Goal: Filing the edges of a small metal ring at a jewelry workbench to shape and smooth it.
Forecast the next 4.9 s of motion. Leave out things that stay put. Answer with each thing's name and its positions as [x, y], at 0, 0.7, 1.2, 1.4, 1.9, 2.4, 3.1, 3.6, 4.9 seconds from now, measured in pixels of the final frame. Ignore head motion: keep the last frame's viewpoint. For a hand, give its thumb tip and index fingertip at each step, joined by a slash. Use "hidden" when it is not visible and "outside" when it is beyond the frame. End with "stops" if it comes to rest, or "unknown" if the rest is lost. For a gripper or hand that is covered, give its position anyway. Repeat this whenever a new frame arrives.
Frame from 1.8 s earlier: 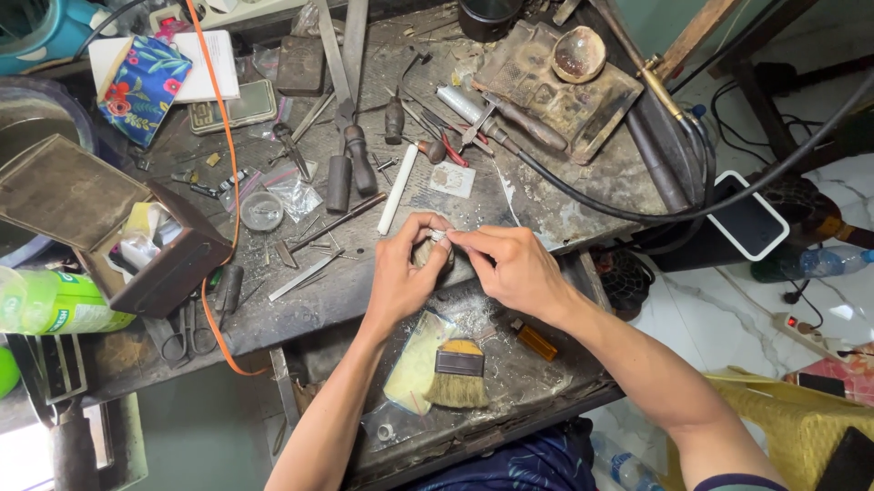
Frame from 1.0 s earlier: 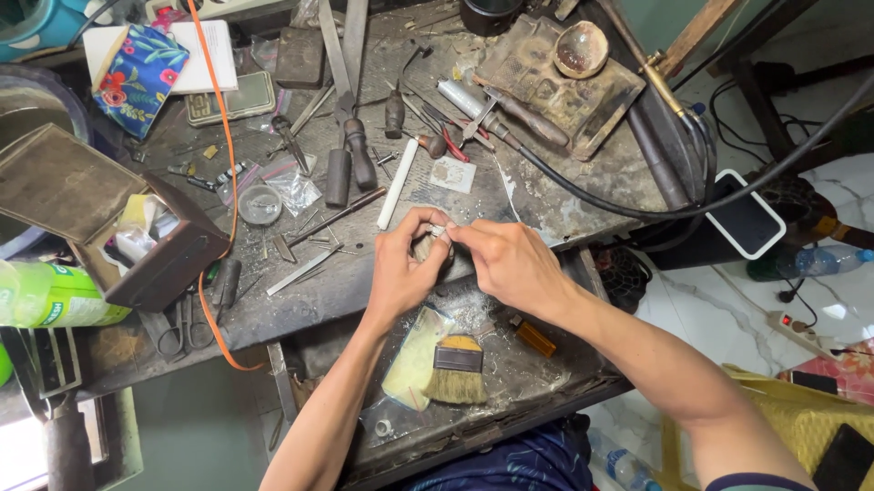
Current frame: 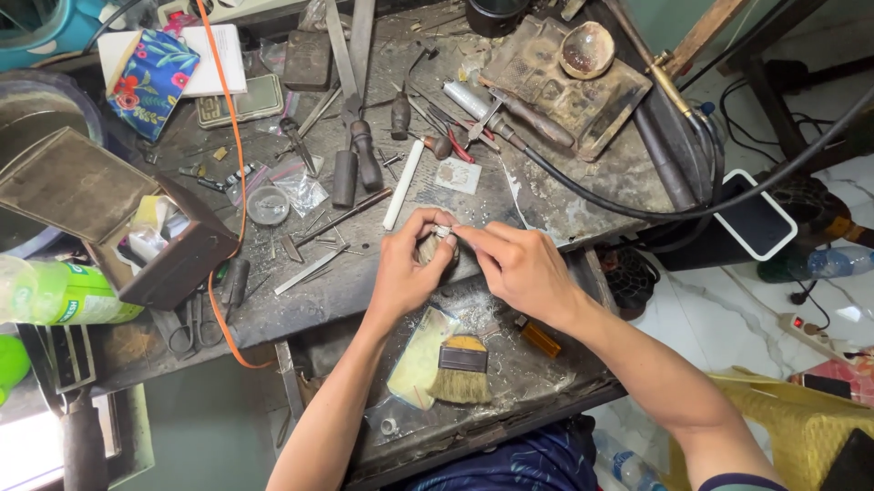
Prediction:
thin needle file with red handle: [456, 232] [455, 231] [454, 230] [456, 227] [451, 231] [488, 202] [501, 204] [503, 204] [525, 227]
right hand: [479, 244]/[455, 237] [477, 245]/[455, 236] [474, 246]/[450, 244] [476, 247]/[448, 244] [477, 243]/[449, 238] [507, 211]/[483, 207] [514, 207]/[503, 198] [512, 209]/[504, 199] [681, 277]/[667, 250]

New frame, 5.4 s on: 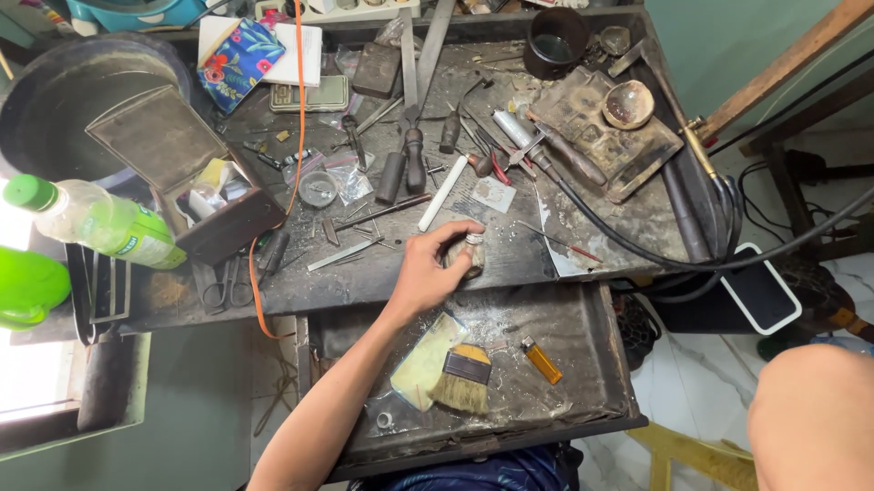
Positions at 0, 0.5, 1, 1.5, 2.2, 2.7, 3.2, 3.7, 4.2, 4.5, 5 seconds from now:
graver with round wooden handle: [478, 162] [478, 162] [478, 162] [475, 155] [520, 257] [511, 255] [508, 250] stops
left hand: [468, 258]/[480, 235] [467, 256]/[481, 234] [469, 255]/[481, 233] [468, 249]/[480, 231] [464, 236]/[480, 225] stops
right hand: [674, 299]/[663, 285] [750, 309]/[715, 291] [757, 309]/[711, 291] [466, 172]/[469, 159] [504, 262]/[492, 250] [494, 251]/[481, 245] stops

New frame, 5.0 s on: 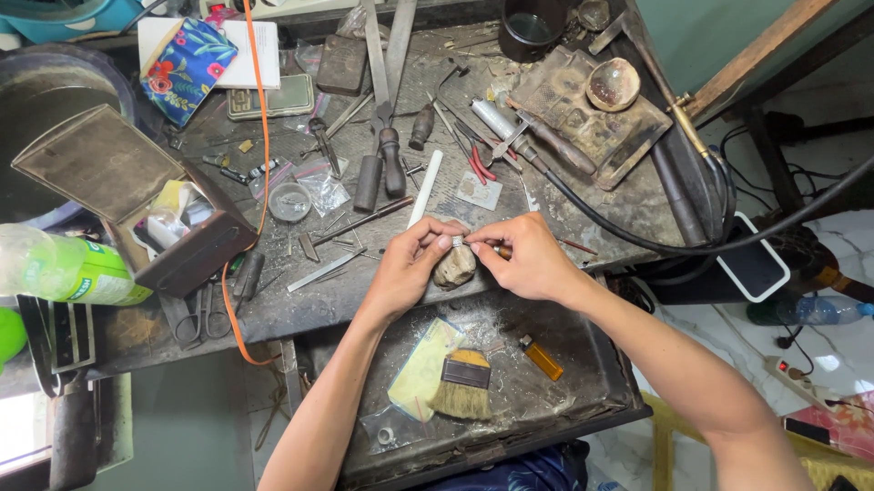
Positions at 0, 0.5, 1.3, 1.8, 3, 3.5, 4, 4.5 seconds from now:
graver with round wooden handle: [498, 248] [498, 245] [488, 247] [485, 244] [485, 233] [483, 239] [482, 245] [481, 235]
right hand: [480, 247]/[466, 249] [478, 244]/[470, 249] [476, 251]/[481, 261] [476, 250]/[482, 260] [472, 241]/[479, 251] [476, 251]/[485, 263] [474, 251]/[484, 259] [475, 240]/[486, 250]

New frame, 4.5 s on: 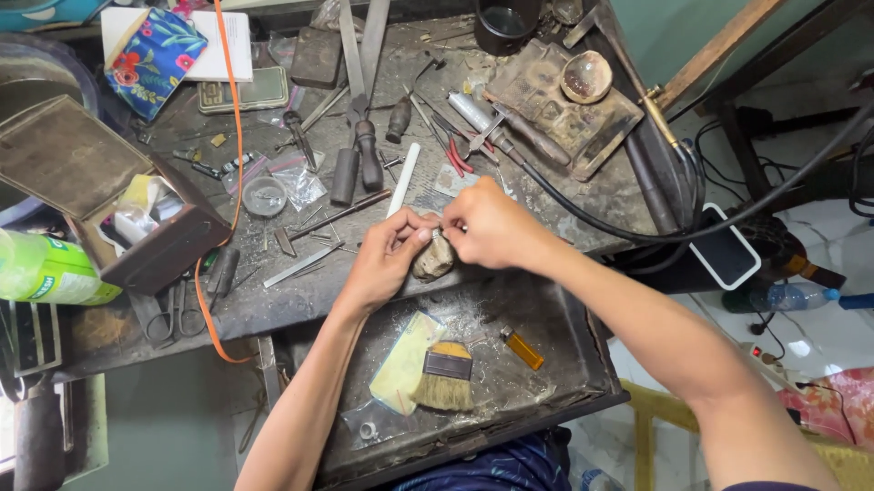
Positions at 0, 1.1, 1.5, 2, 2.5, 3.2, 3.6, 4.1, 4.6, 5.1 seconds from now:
graver with round wooden handle: [459, 226] [454, 230] [452, 232] hidden hidden hidden [510, 298] [486, 247] [489, 228] [476, 232]
right hand: [453, 232]/[464, 242] [456, 246]/[462, 254] [452, 237]/[466, 247] [454, 242]/[461, 252] [470, 370]/[464, 369] unknown

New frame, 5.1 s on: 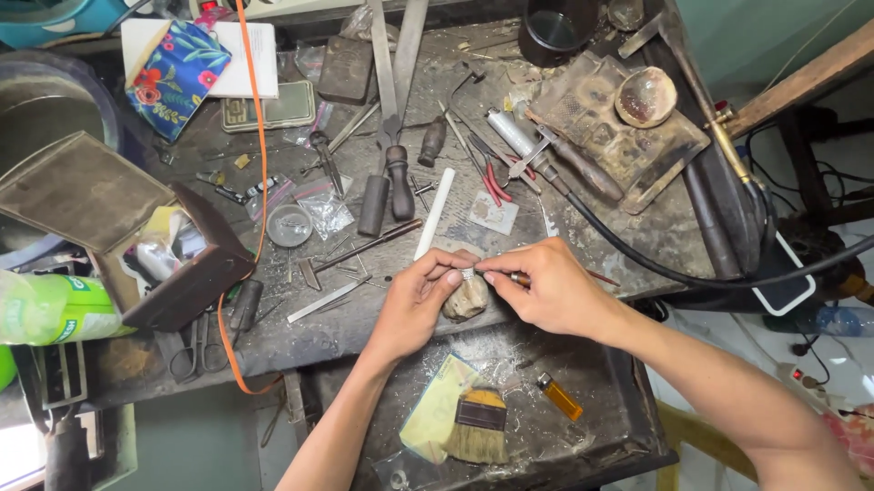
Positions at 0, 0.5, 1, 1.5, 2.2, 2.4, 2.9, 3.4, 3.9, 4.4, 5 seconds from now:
graver with round wooden handle: [515, 278] [514, 277] [511, 276] [508, 273] [504, 266] [501, 267] [503, 265] [499, 264] hidden hidden [508, 285]
right hand: [494, 279]/[476, 274] [493, 276]/[475, 276] [491, 274]/[474, 276] [492, 274]/[488, 278] [488, 276]/[502, 290] [490, 284]/[501, 298] [486, 274]/[499, 289] [488, 276]/[502, 288] [491, 280]/[502, 291] [491, 286]/[501, 296] [497, 282]/[483, 280]

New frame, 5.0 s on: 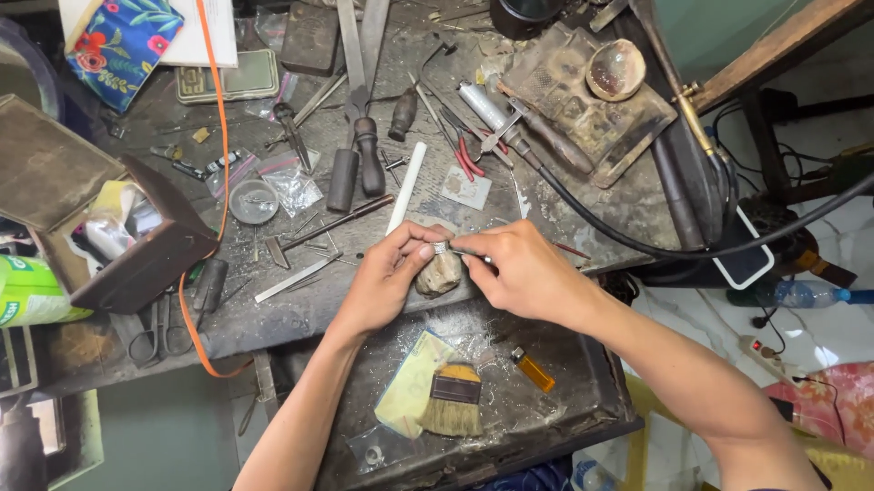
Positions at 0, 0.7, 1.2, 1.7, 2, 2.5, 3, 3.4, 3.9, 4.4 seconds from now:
graver with round wooden handle: [481, 259] [480, 256] [478, 251] [476, 250] [474, 252] [479, 249] [477, 241] [468, 248] stops
right hand: [469, 257]/[456, 255] [462, 252]/[447, 252] [463, 252]/[450, 256] [463, 249]/[466, 262] [460, 252]/[466, 268] [460, 250]/[469, 263] stops

